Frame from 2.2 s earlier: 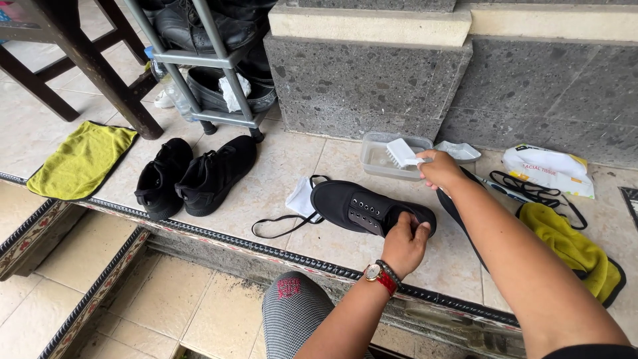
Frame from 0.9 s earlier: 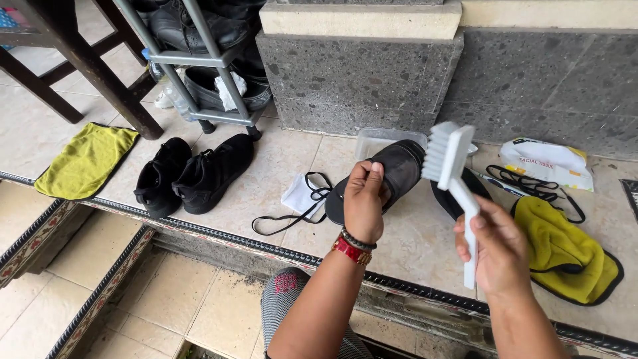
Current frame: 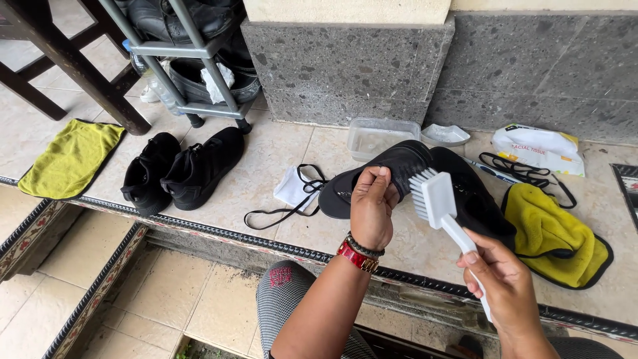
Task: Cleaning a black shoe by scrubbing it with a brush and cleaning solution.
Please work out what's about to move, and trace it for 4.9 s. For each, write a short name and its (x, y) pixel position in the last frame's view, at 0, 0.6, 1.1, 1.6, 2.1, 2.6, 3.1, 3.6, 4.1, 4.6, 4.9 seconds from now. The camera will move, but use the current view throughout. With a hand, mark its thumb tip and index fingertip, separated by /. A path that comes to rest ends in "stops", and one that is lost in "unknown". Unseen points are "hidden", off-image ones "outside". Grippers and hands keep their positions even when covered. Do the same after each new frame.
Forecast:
black canvas shoe: (384, 175) (383, 178) (380, 179) (381, 183) (378, 185) (377, 181) (372, 182) (368, 190) stops
white scrub brush: (449, 221) (444, 211) (434, 201) (445, 196) (438, 199) (436, 201) (431, 199) (431, 198) (430, 202) (429, 202) (428, 197)
left hand: (384, 171)/(386, 179) (386, 171)/(389, 174) (390, 175)/(393, 173) (391, 178)/(395, 176) (395, 182)/(398, 178) (390, 176)/(391, 179) (392, 184)/(386, 175) (404, 194)/(400, 173) (392, 176)/(393, 174) (384, 179)/(385, 173) (388, 182)/(388, 177)
right hand: (469, 260)/(465, 232) (462, 250)/(461, 221) (450, 244)/(452, 213) (462, 243)/(464, 212) (452, 244)/(456, 212) (451, 243)/(453, 213) (447, 242)/(447, 213) (444, 242)/(447, 211) (445, 245)/(447, 215) (444, 246)/(447, 216) (442, 241)/(445, 211)

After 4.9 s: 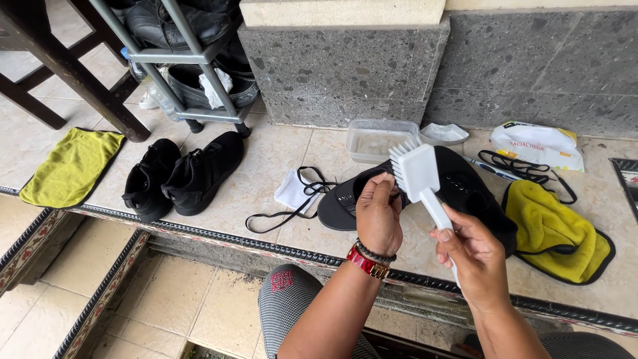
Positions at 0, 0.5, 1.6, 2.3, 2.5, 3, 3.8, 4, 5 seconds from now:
black canvas shoe: (365, 189) (361, 193) (391, 183) (393, 172) (385, 177) (386, 178) (389, 181) (391, 174) (392, 174)
white scrub brush: (427, 194) (425, 199) (432, 210) (437, 207) (429, 196) (429, 199) (439, 199) (434, 206) (444, 202)
left hand: (387, 181)/(387, 176) (387, 183)/(390, 178) (385, 160)/(391, 162) (373, 160)/(375, 164) (382, 166)/(386, 174) (377, 166)/(379, 172) (384, 172)/(386, 178) (372, 169)/(373, 175) (368, 171)/(371, 172)
right hand: (442, 238)/(444, 208) (440, 244)/(442, 213) (448, 256)/(448, 225) (453, 252)/(454, 221) (445, 240)/(447, 209) (445, 242)/(447, 213) (455, 246)/(458, 214) (453, 250)/(454, 220) (462, 247)/(463, 215)

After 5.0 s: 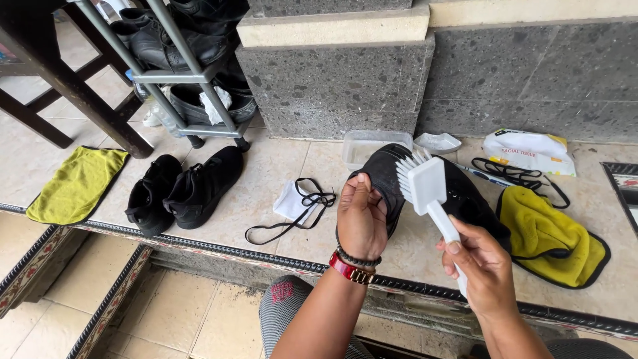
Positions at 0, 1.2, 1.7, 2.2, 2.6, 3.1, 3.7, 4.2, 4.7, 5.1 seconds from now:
black canvas shoe: (384, 182) (357, 186) (355, 188) (361, 185) (362, 183) (364, 180) (363, 177) (370, 187) (373, 192) (381, 194)
white scrub brush: (435, 207) (402, 160) (400, 142) (412, 145) (404, 186) (406, 198) (409, 212) (413, 178) (418, 181) (428, 175)
left hand: (361, 179)/(364, 180) (335, 184)/(332, 182) (332, 187)/(330, 183) (341, 182)/(341, 184) (353, 176)/(347, 188) (354, 177)/(352, 190) (350, 174)/(349, 186) (364, 186)/(368, 188) (374, 191)/(370, 201) (383, 195)/(383, 201)
right hand: (453, 251)/(453, 220) (406, 171)/(408, 156) (408, 158)/(408, 142) (422, 167)/(423, 150) (421, 224)/(421, 201) (421, 237)/(423, 211) (426, 249)/(424, 225) (430, 217)/(431, 191) (439, 223)/(438, 195) (451, 219)/(450, 191)

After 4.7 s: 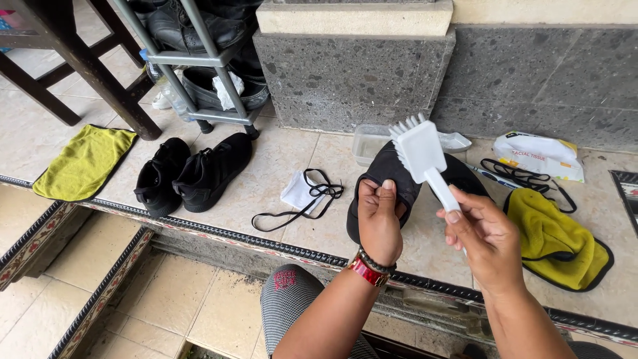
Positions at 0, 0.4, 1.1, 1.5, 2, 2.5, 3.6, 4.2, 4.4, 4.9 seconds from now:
black canvas shoe: (387, 184) (394, 187) (383, 181) (382, 179) (390, 185) (386, 181) (401, 181) stops
white scrub brush: (433, 176) (444, 169) (439, 197) (429, 191) (434, 191) (424, 205) (442, 208) (458, 218) (442, 208) (443, 207)
left hand: (388, 183)/(382, 193) (396, 188)/(396, 193) (368, 179)/(371, 174) (373, 179)/(371, 190) (367, 169)/(367, 182) (368, 167)/(371, 183) (385, 171)/(382, 193) (381, 166)/(377, 188) (386, 169)/(383, 191) (387, 169)/(386, 190)
right hand: (451, 218)/(452, 190) (465, 214)/(465, 186) (465, 235)/(460, 209) (448, 232)/(448, 206) (451, 232)/(452, 207) (442, 243)/(440, 219) (467, 249)/(462, 221) (484, 259)/(479, 232) (467, 249)/(464, 222) (466, 248)/(463, 221)

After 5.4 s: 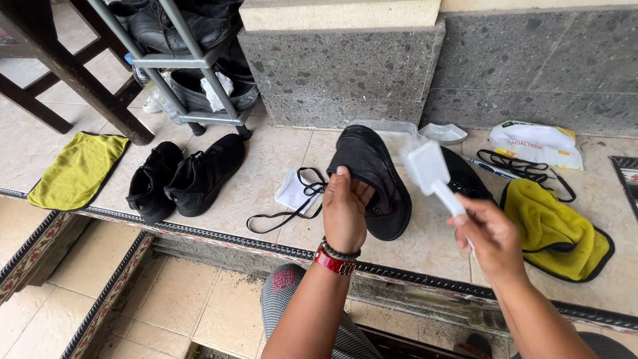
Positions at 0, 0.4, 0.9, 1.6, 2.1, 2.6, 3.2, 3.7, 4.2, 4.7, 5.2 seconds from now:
black canvas shoe: (371, 179) (362, 187) (354, 191) (363, 187) (382, 180) (388, 178) (396, 180) (401, 181) (398, 181) stops
white scrub brush: (440, 187) (404, 145) (403, 121) (418, 135) (424, 198) (429, 210) (437, 207) (443, 209) (442, 211) stops
left hand: (340, 170)/(349, 182) (325, 196)/(340, 183) (318, 201)/(331, 186) (344, 197)/(353, 183) (371, 179)/(378, 199) (374, 173)/(381, 194) (380, 172)/(389, 190) (385, 175)/(394, 195) (380, 177)/(391, 193) stops
right hand: (460, 222)/(457, 199) (413, 152)/(410, 145) (416, 131)/(415, 123) (432, 155)/(430, 139) (446, 233)/(439, 211) (450, 246)/(445, 226) (462, 248)/(456, 224) (471, 248)/(465, 220) (471, 250)/(465, 222) (473, 250)/(464, 225) (475, 253)/(466, 227)

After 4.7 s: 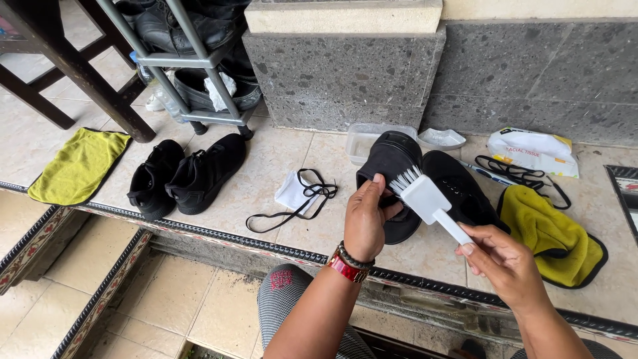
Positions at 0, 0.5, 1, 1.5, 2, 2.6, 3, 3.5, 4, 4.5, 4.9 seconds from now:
black canvas shoe: (393, 182) (391, 183) (389, 183) (388, 183) (384, 182) (378, 181) (385, 182) (382, 181) stops
white scrub brush: (439, 214) (442, 217) (443, 221) (445, 224) (433, 225) (425, 220) (422, 208) (433, 227) (424, 239) (433, 245) (429, 245)
left hand: (376, 178)/(387, 194) (377, 179)/(386, 197) (374, 179)/(383, 195) (368, 177)/(378, 188) (381, 178)/(373, 199) (373, 175)/(375, 196) (381, 176)/(391, 187) (379, 174)/(381, 194) (371, 174)/(375, 189) (366, 159)/(361, 180) (374, 147)/(376, 156)
right hand: (467, 253)/(459, 228) (469, 256)/(461, 231) (471, 257)/(462, 234) (473, 261)/(465, 237) (453, 261)/(448, 242) (439, 256)/(435, 234) (439, 245)/(436, 224) (449, 262)/(445, 242) (440, 274)/(434, 256) (449, 276)/(444, 261) (444, 277)/(445, 261)

